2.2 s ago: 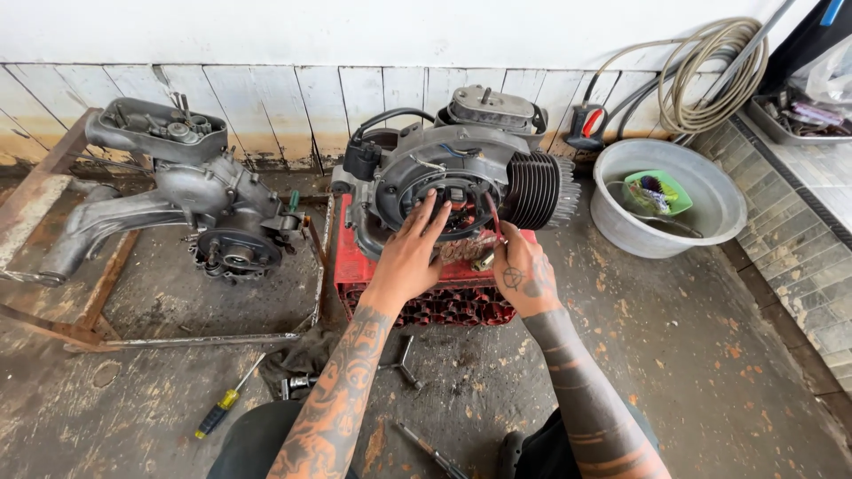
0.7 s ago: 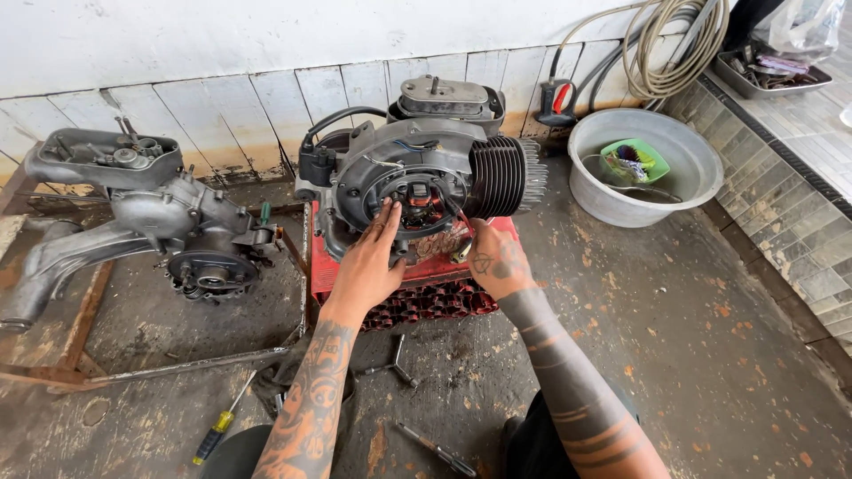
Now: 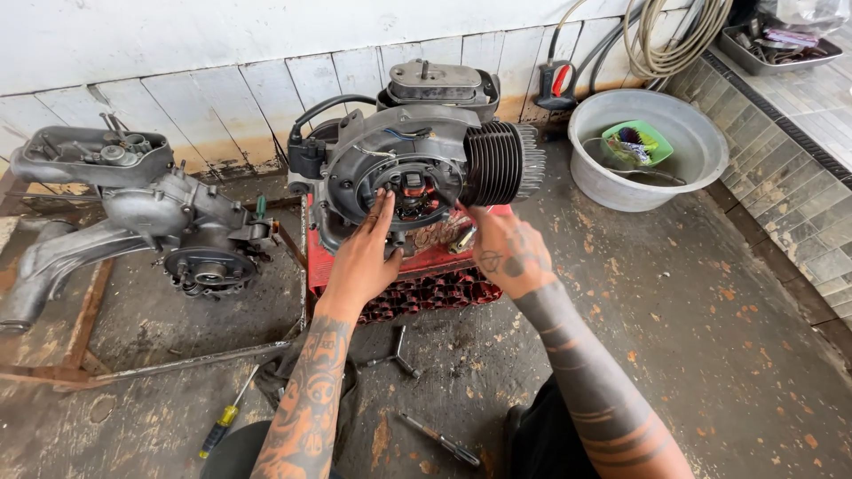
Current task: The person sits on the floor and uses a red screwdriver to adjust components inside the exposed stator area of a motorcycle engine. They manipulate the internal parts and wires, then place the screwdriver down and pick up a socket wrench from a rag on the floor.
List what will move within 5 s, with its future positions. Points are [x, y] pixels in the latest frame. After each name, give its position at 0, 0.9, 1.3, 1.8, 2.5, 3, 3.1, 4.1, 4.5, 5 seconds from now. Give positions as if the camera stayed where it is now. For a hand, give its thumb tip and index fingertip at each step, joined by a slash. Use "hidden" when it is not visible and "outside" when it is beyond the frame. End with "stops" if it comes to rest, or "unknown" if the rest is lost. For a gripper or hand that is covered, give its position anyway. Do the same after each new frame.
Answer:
right hand: [484, 228]/[469, 208] [470, 233]/[460, 205] [476, 235]/[464, 211] [468, 241]/[467, 221] [469, 241]/[466, 219] [467, 241]/[466, 219] [468, 241]/[465, 218] [498, 219]/[477, 198] [488, 218]/[473, 198] [480, 236]/[473, 217]

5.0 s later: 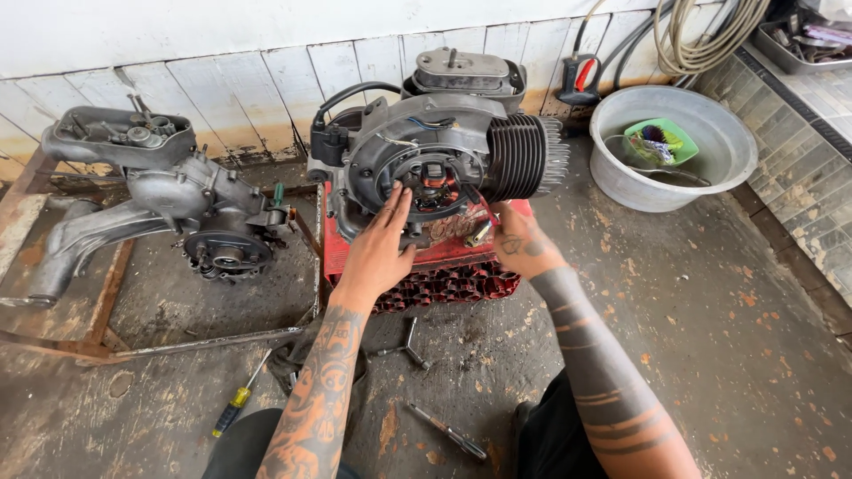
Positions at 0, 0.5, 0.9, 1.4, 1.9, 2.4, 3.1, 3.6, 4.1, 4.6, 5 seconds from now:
red-handled brush-like tool: [487, 209] [455, 215] [456, 204] [454, 233] [451, 237] [456, 234] [431, 235] [412, 224] [422, 229] [421, 221] [419, 209]
left hand: [410, 247]/[410, 187] [407, 255]/[411, 201] [405, 257]/[411, 201] [389, 244]/[395, 197] [375, 268]/[380, 220] [330, 317]/[339, 278] [334, 303]/[339, 268] [353, 294]/[357, 263] [369, 298]/[380, 255] [377, 301]/[390, 257] [381, 298]/[390, 253]
right hand: [495, 231]/[488, 212] [454, 241]/[460, 223] [450, 244]/[459, 217] [458, 230]/[451, 218] [456, 242]/[451, 228] [460, 230]/[453, 221] [437, 245]/[433, 229] [419, 233]/[414, 219] [421, 235]/[426, 222] [430, 231]/[427, 216] [428, 220]/[426, 208]

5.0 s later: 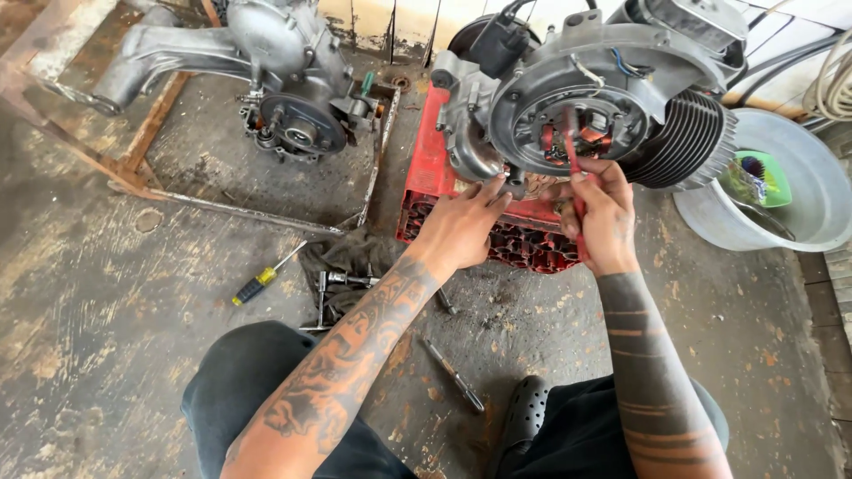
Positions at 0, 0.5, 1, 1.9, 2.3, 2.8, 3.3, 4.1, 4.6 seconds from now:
red-handled brush-like tool: [572, 160] [617, 158] [618, 152] [635, 143] [636, 143] [622, 138] [630, 137] [630, 132] [624, 127]
left hand: [478, 236]/[505, 193] [474, 234]/[495, 188] [475, 230]/[492, 184] [469, 226]/[483, 179] [468, 228]/[482, 181] [468, 229]/[482, 183] [466, 229]/[481, 182] [504, 176]/[524, 104] [516, 170]/[529, 88]
right hand: [581, 175]/[580, 162] [623, 177]/[626, 164] [606, 182]/[617, 153] [622, 186]/[634, 139] [625, 184]/[636, 135] [612, 175]/[626, 127] [616, 182]/[632, 131] [616, 184]/[634, 128] [608, 183]/[626, 131]

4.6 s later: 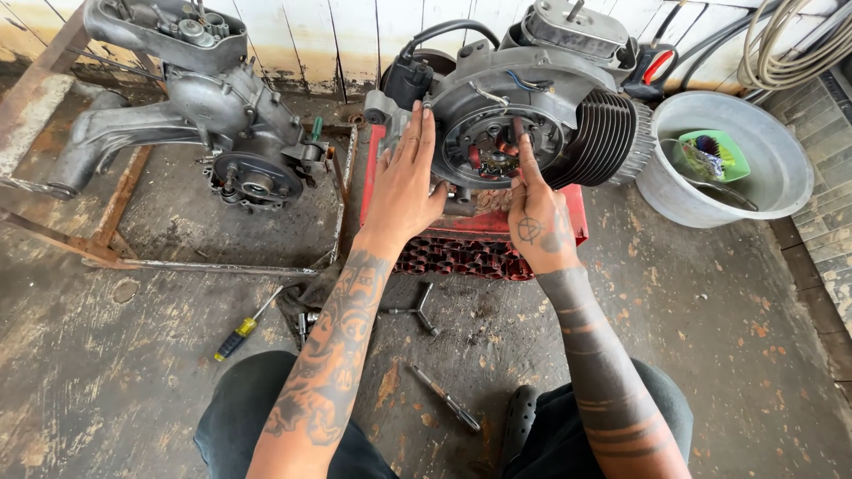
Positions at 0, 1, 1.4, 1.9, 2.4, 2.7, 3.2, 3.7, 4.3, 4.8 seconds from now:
red-handled brush-like tool: [519, 130] [521, 134] [522, 136] [507, 134] [520, 136] [528, 150] [521, 150] [522, 144] [510, 144] [522, 138]
right hand: [517, 184]/[523, 134] [520, 182]/[529, 136] [519, 190]/[528, 141] [507, 187]/[512, 139] [515, 182]/[525, 132] [524, 190]/[533, 150] [514, 198]/[525, 151] [518, 195]/[530, 144] [512, 197]/[518, 149] [524, 186]/[528, 141]

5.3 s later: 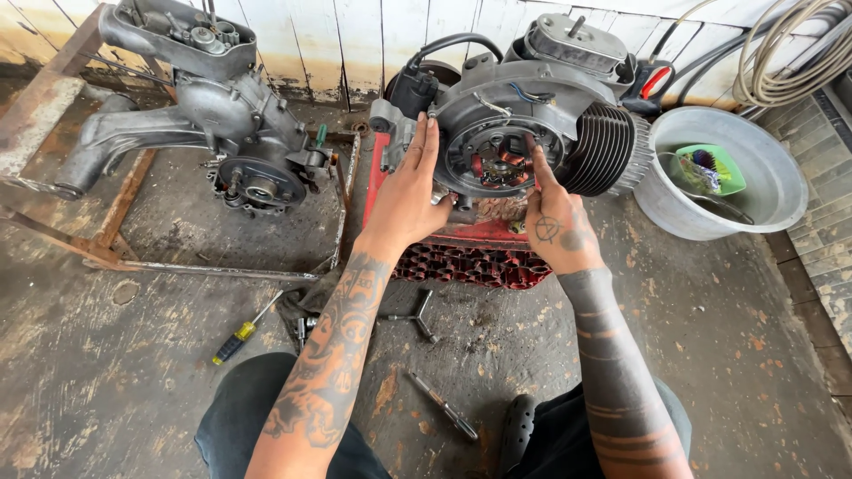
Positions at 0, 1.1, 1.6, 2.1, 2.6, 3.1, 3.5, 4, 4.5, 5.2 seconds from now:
red-handled brush-like tool: [531, 144] [518, 148] [555, 159] [584, 160] [583, 164] [560, 152] [556, 169] [551, 218] [550, 215] [558, 154]
left hand: [442, 200]/[432, 119] [444, 203]/[433, 121] [448, 183]/[435, 129] [504, 186]/[503, 147] [509, 193]/[509, 146] [504, 217]/[518, 150] [502, 211]/[515, 145] [496, 209]/[508, 145] stops
right hand: [535, 194]/[537, 148] [523, 197]/[524, 150] [547, 199]/[553, 148] [583, 214]/[589, 164] [582, 214]/[588, 163] [553, 204]/[563, 155] [533, 196]/[552, 154] [559, 190]/[554, 168] [559, 191]/[550, 169] [547, 198]/[561, 154]

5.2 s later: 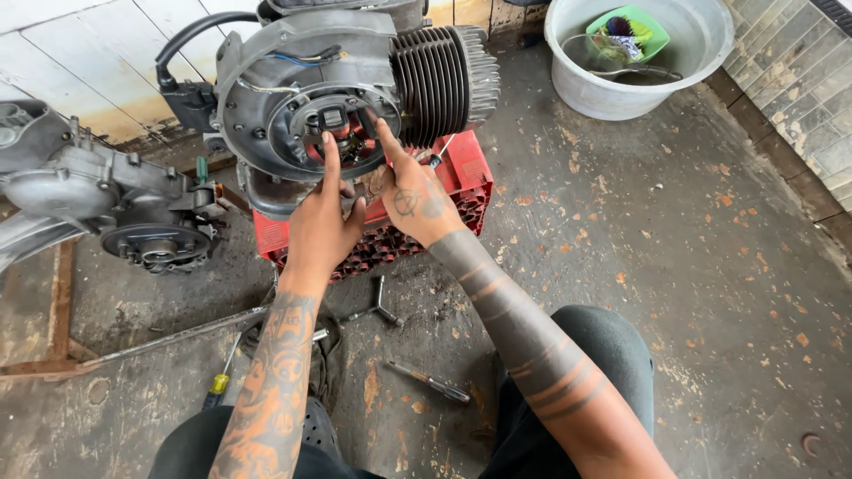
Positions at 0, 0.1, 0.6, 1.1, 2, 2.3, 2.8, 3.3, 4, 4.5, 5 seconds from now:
red-handled brush-like tool: [374, 124] [376, 120] [371, 122] [373, 119] [362, 115] [374, 119] [381, 128] [376, 129] [373, 125] [371, 125] [391, 160]
right hand: [385, 175]/[381, 121] [385, 174]/[379, 117] [384, 175]/[377, 124] [387, 175]/[379, 120] [385, 173]/[370, 113] [388, 166]/[384, 111] [381, 170]/[383, 122] [377, 176]/[381, 126] [376, 175]/[374, 120] [377, 184]/[377, 124] [389, 176]/[395, 148]

